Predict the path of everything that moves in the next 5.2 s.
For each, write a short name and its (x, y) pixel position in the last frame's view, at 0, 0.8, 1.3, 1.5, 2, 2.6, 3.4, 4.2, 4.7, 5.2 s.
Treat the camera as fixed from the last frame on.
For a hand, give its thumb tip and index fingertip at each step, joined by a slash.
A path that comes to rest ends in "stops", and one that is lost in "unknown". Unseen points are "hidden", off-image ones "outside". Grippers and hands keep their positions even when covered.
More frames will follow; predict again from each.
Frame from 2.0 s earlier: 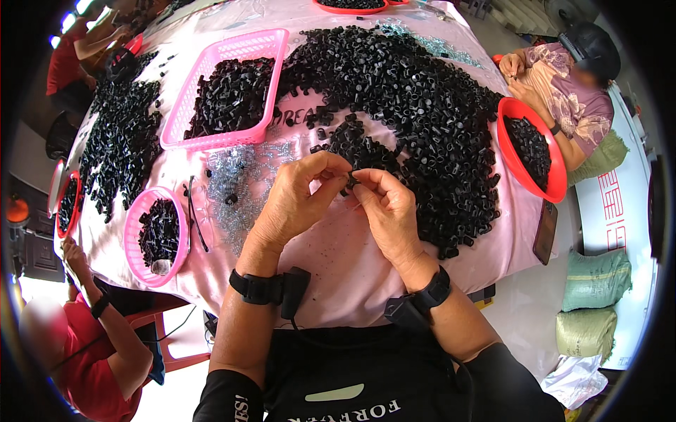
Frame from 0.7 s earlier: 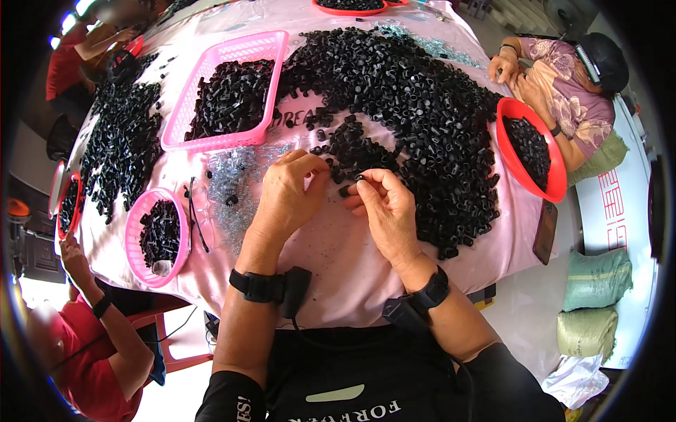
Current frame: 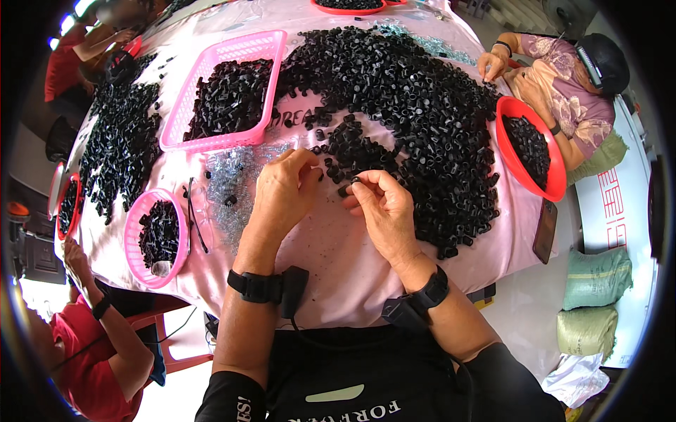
left hand: (314, 174)/(314, 171) (340, 181)/(345, 169) (344, 185)/(349, 172) (354, 201)/(358, 169) (354, 203)/(358, 168) (356, 203)/(361, 171) (357, 196)/(363, 167) (327, 176)/(339, 161) (335, 179)/(335, 169) (322, 172)/(331, 158)

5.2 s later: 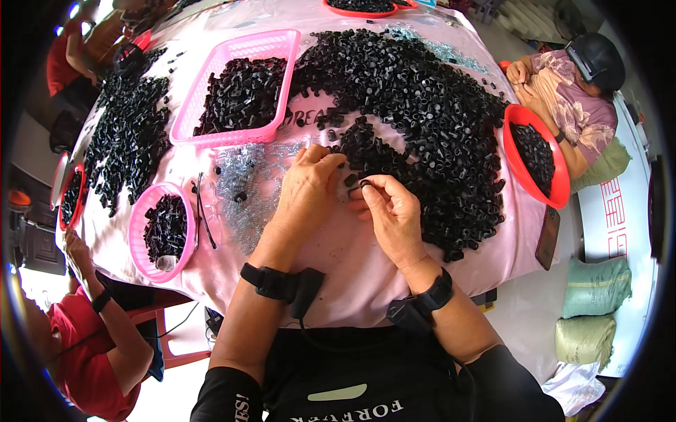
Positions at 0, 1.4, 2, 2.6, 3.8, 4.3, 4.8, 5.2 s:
small black plastic cap: hidden (335, 187) (335, 187) (335, 187) (335, 187) (334, 188) (333, 189) (362, 173)
left hand: (332, 172)/(341, 158) (288, 150)/(292, 143) (308, 169)/(313, 160) (312, 175)/(315, 168) (350, 184)/(354, 176) (344, 177)/(347, 172) (328, 193)/(336, 184) (352, 178)/(357, 170)

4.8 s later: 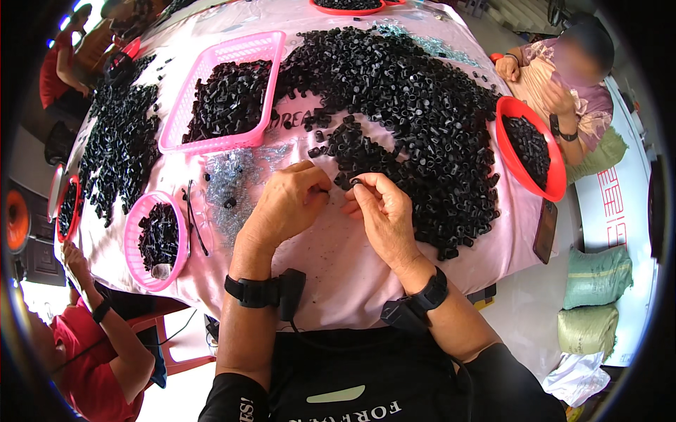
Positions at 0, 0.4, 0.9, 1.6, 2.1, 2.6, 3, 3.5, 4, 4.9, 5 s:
small black plastic ring piece: (355, 181) (352, 181) (353, 183) (353, 183) (357, 187) (356, 184) (237, 133) hidden hidden hidden hidden
small black plastic cap: (322, 191) (350, 174) hidden hidden hidden hidden hidden hidden hidden hidden hidden
left hand: (318, 195)/(326, 186) (341, 179)/(345, 171) (346, 186)/(351, 175) (350, 201)/(358, 169) (358, 205)/(361, 176) (352, 194)/(354, 163) (244, 137)/(220, 113) (253, 132)/(245, 106) (312, 171)/(323, 151) (307, 163)/(312, 152) (301, 165)/(305, 155)

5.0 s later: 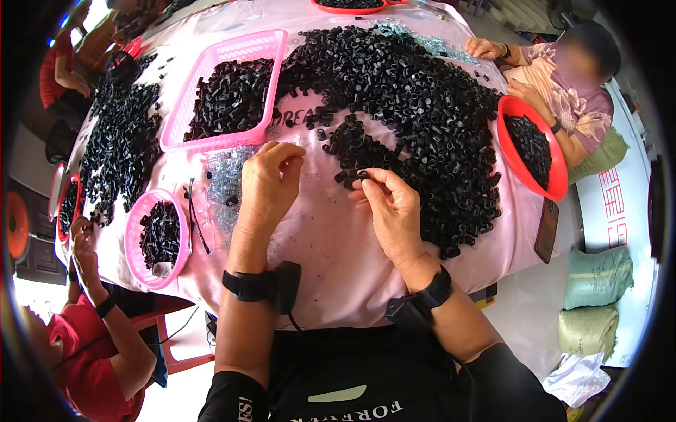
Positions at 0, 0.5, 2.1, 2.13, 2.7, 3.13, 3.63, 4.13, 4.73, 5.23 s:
left hand: (302, 163)/(306, 153) (309, 173)/(314, 165) (329, 189)/(341, 174) (329, 190)/(341, 175) (316, 172)/(331, 143) (318, 171)/(331, 150) (323, 178)/(328, 167) (346, 181)/(346, 169) (345, 180)/(348, 170) (355, 202)/(365, 168)
right hand: (363, 181)/(357, 172) (360, 183)/(352, 175) (371, 177)/(363, 169) (371, 176)/(363, 169) (356, 188)/(350, 183) (363, 183)/(354, 178) (359, 183)/(353, 180) (355, 185)/(350, 183) (356, 187)/(349, 183) (361, 179)/(354, 187)

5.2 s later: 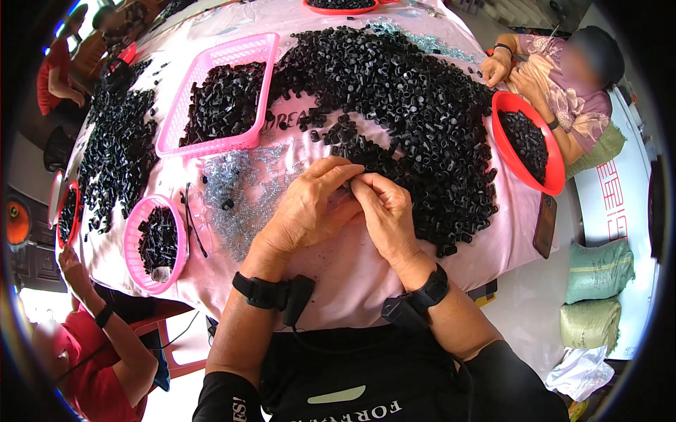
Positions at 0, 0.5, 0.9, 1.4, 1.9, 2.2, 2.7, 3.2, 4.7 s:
small black plastic ring piece: (350, 183) (349, 183) (354, 187) (259, 123) hidden hidden hidden hidden hidden
left hand: (350, 202)/(359, 169) (349, 201)/(354, 168) (357, 202)/(358, 171) (281, 134)/(255, 105) (323, 174)/(326, 166) (335, 193)/(335, 179) (303, 165)/(304, 153) (295, 179)/(296, 171) (330, 184)/(333, 179)
right hand: (355, 180)/(348, 187) (352, 181)/(347, 195) (362, 178)/(357, 199) (374, 171)/(357, 183) (386, 169)/(372, 174) (374, 173)/(368, 175) (355, 188)/(350, 179) (358, 187)/(353, 178) (352, 190)/(346, 181)

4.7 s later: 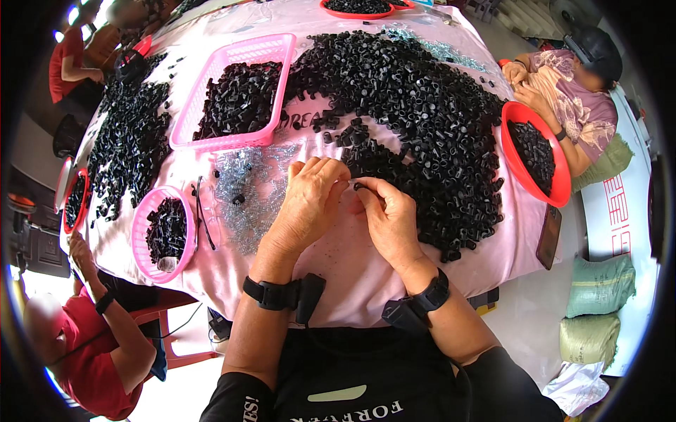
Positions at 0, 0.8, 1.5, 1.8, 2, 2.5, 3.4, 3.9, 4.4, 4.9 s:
small black plastic ring piece: (358, 187) (359, 186) (361, 184) (380, 176) (378, 176) stops
left hand: (341, 184)/(344, 179) (346, 184)/(348, 177) (344, 187)/(352, 178) (335, 176)/(348, 165) (331, 178)/(343, 165) (333, 168)/(346, 150) (336, 160)/(352, 144) (336, 164)/(347, 153) (337, 159)/(347, 144) (324, 160)/(329, 155)
right hand: (362, 191)/(356, 183) (360, 191)/(356, 185) (362, 189)/(357, 187) (378, 180)/(372, 176) (377, 180)/(370, 177) (376, 180)/(371, 176) (379, 179)/(372, 177) (379, 179)/(371, 177) stops

